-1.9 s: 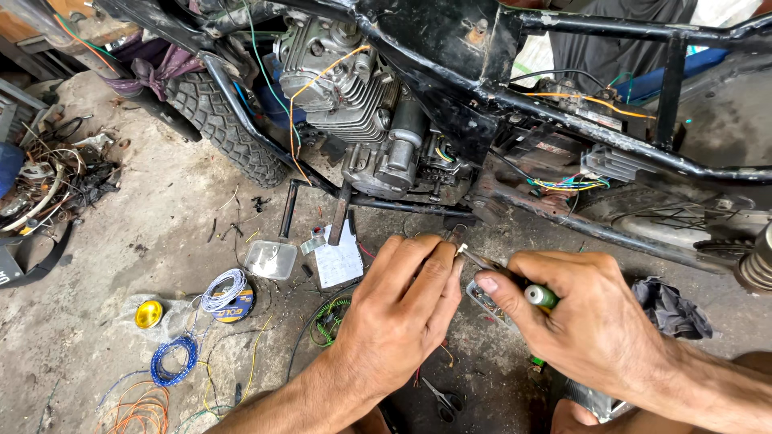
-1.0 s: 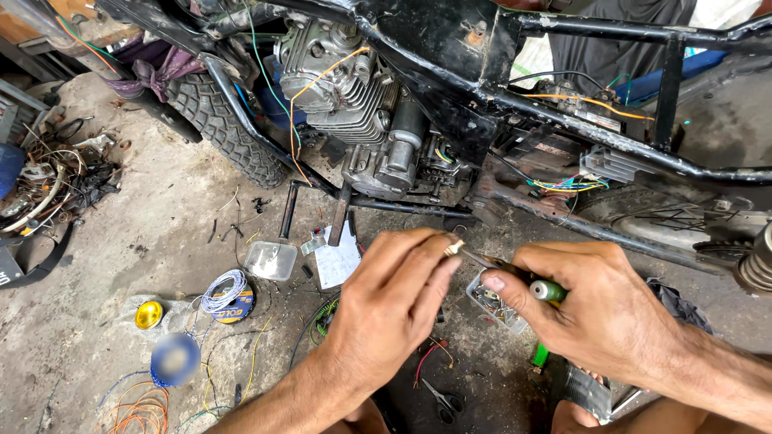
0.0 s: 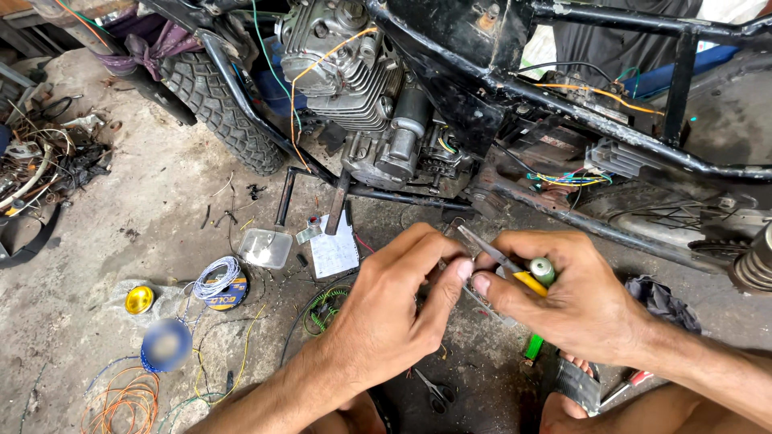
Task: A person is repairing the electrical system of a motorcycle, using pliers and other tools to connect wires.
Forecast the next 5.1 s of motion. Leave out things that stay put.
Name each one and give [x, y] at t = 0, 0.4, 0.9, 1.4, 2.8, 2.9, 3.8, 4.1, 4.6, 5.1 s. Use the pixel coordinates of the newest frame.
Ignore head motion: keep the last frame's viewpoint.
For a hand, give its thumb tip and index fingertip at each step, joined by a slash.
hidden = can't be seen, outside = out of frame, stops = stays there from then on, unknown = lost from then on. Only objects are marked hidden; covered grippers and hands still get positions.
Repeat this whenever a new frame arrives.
yellow-handled needle-nose pliers: [509, 265] [479, 264] [450, 283] [478, 344] [466, 369] [466, 369] [466, 369] [466, 369] [466, 369] hidden
small metal wire terminal: [468, 265] hidden hidden hidden hidden hidden hidden hidden [373, 227] [275, 189]
green cylindrical tool with silver end: [543, 270] [513, 267] [465, 274] hidden [547, 295] [558, 285] [533, 270] [524, 264] [451, 270] [340, 201]
short green wire piece: hidden hidden hidden [567, 257] [567, 257] [567, 257] [571, 251] [532, 247] [388, 238] [268, 197]
left hand: [464, 267]/[476, 259] [403, 252]/[401, 256] [246, 358]/[250, 357] [307, 337]/[310, 335] [307, 279]/[307, 273] [304, 275]/[304, 268] [340, 243]/[340, 240] [359, 242]/[362, 239] [373, 234]/[374, 228] [272, 196]/[269, 175]
right hand: [479, 278]/[495, 291] [457, 270]/[483, 291] [441, 275]/[463, 294] [469, 338]/[469, 336] [538, 295]/[543, 299] [555, 286]/[560, 286] [554, 266]/[558, 270] [508, 260]/[515, 251] [401, 240]/[402, 226] [280, 200]/[265, 193]

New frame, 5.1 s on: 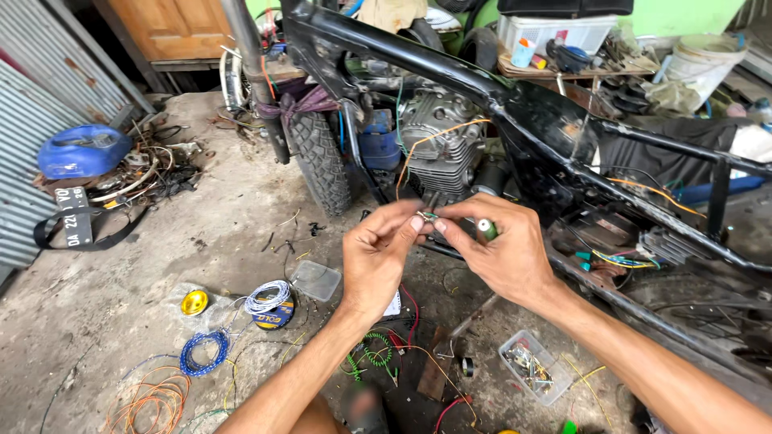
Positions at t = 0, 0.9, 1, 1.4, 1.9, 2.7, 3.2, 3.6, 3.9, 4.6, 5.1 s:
small metal wire terminal: [422, 216] [415, 220] [419, 221] [392, 187] [373, 134] [353, 79] [363, 82] stops
green cylindrical tool with silver end: [486, 228] [476, 233] [477, 233] [461, 199] [422, 101] [405, 98] [409, 92] [418, 72] [420, 38] stops
short green wire piece: [432, 217] [423, 221] [427, 222] [414, 198] [404, 99] hidden hidden hidden hidden hidden hidden
left hand: [420, 220]/[420, 205] [416, 226]/[415, 209] [422, 227]/[419, 210] [401, 190]/[396, 178] [366, 95]/[364, 87] [356, 83]/[356, 77] [367, 85]/[366, 81] stops
right hand: [440, 220]/[434, 213] [429, 227]/[427, 220] [431, 227]/[430, 219] [430, 206]/[418, 195] [427, 104]/[420, 97] [405, 84]/[409, 79] [417, 84]/[407, 79] [407, 83]/[400, 54] [403, 80]/[412, 37] [412, 77]/[416, 39] [411, 78]/[414, 40]

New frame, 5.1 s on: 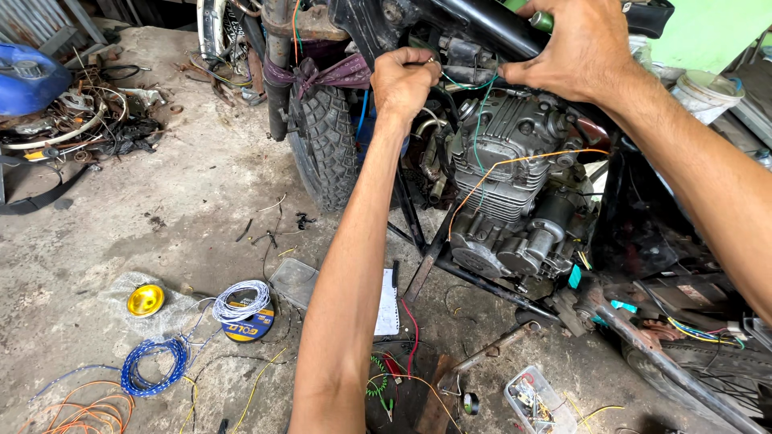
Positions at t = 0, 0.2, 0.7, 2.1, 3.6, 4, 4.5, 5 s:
small metal wire terminal: [432, 59] [431, 55] [433, 59] hidden [462, 151] [401, 314] hidden hidden
green cylindrical tool with silver end: [542, 20] [542, 21] [543, 21] [539, 22] [517, 200] [480, 381] [516, 409] [544, 433]
short green wire piece: hidden hidden hidden hidden [459, 232] [480, 425] hidden hidden
left hand: [439, 68]/[435, 57] [438, 61]/[435, 55] [439, 62]/[431, 57] [423, 62]/[438, 45] [461, 162]/[459, 169] [407, 329]/[411, 311] outside [419, 419]/[428, 412]
right hand: [505, 69]/[522, 17] [504, 69]/[523, 18] [503, 68]/[523, 15] [501, 64]/[519, 9] [458, 194]/[456, 214] [459, 394]/[467, 411] [501, 424]/[508, 419] outside

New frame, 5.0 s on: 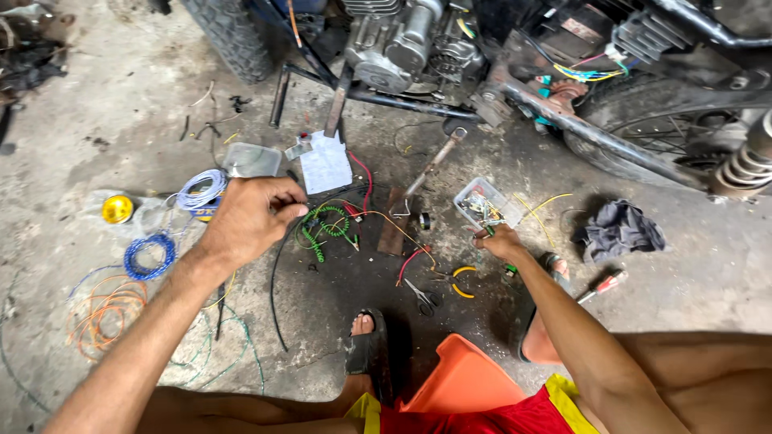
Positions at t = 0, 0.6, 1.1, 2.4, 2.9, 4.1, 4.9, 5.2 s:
green cylindrical tool with silver end: [490, 230] [506, 234] [537, 293] [509, 161] [460, 256] stops
bright green lighter: [511, 268] [511, 268] [511, 268] [511, 268] [511, 268] [469, 186] [490, 210] [485, 219]
long green wire piece: hidden [588, 313] [593, 307] [442, 115] [427, 127] [367, 99] [357, 127] [444, 186]
left hand: [302, 210]/[308, 202] [319, 220]/[326, 215] [316, 247]/[322, 238] [441, 108]/[445, 106] [407, 167]/[412, 169] [365, 83]/[373, 82] [216, 65]/[224, 70] [433, 180]/[428, 175]
right hand: [472, 243]/[476, 236] [485, 233]/[489, 238] [532, 289]/[538, 292] [467, 164]/[454, 182] [468, 245]/[477, 248] [435, 186]/[421, 185] [454, 209]/[453, 222] [446, 214]/[448, 216]

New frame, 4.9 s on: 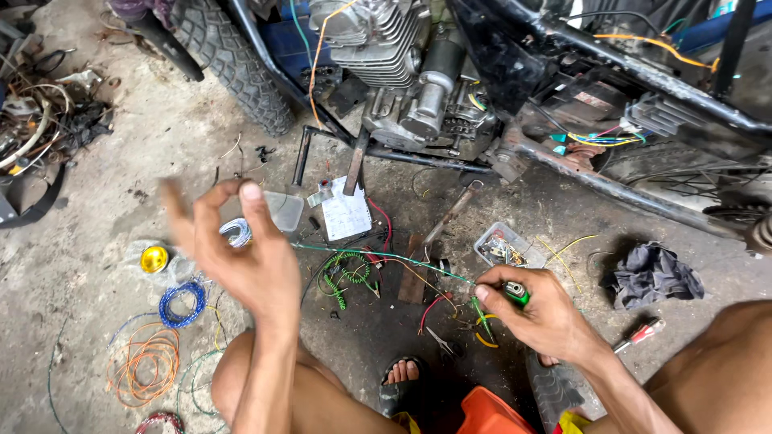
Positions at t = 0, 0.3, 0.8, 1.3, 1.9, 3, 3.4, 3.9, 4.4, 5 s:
bright green lighter: [515, 293] [510, 314] [595, 303] [521, 315] [495, 294] [487, 291] stops
long green wire piece: [380, 254] [465, 297] [457, 298] [447, 300] [456, 264] [476, 272] [477, 276] stops
left hand: [249, 190]/[256, 188] [456, 265]/[451, 259] [350, 237]/[352, 239] [430, 261]/[422, 259] [444, 270]/[442, 266] [463, 282]/[466, 278] [466, 284]/[467, 279] [468, 285]/[468, 282] stops
right hand: [478, 291]/[478, 301] [470, 306]/[472, 307] [537, 303]/[547, 318] [459, 315]/[454, 298] [499, 278]/[475, 291] [497, 276]/[470, 291] [494, 279]/[467, 286] stops

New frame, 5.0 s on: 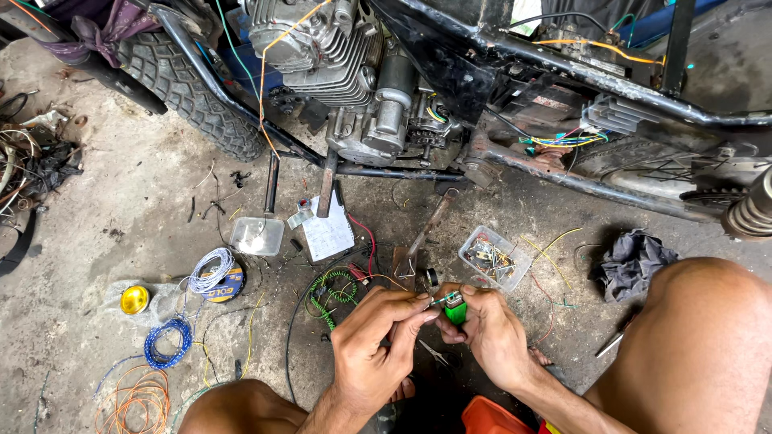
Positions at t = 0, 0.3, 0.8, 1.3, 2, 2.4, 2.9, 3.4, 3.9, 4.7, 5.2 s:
small metal wire terminal: hidden hidden hidden hidden hidden hidden hidden hidden [408, 294] [423, 306] [427, 302]
bright green lighter: [455, 309] [464, 302] [501, 307] [528, 265] [453, 322] [468, 307] [516, 252] [487, 304] [487, 313] [479, 326] [490, 319]
long green wire piece: [439, 301] [440, 301] [439, 312] [384, 292] [443, 315] [440, 313] [411, 298] [433, 289] [432, 305] [456, 310] [460, 306]
left hand: [427, 311]/[430, 311] [426, 310]/[429, 310] [415, 316]/[423, 325] [363, 305]/[363, 306] [422, 324]/[427, 322] [424, 324]/[423, 320] [399, 311]/[399, 312] [417, 302]/[422, 299] [410, 300]/[415, 285] [422, 306]/[423, 304] [418, 303]/[421, 303]
right hand: [466, 290]/[437, 302] [473, 284]/[436, 297] [450, 308]/[460, 320] [490, 257]/[494, 270] [464, 300]/[430, 333] [474, 280]/[441, 318] [478, 247]/[478, 274] [448, 302]/[436, 288] [437, 309]/[436, 304] [431, 313]/[429, 307] [437, 312]/[440, 304]

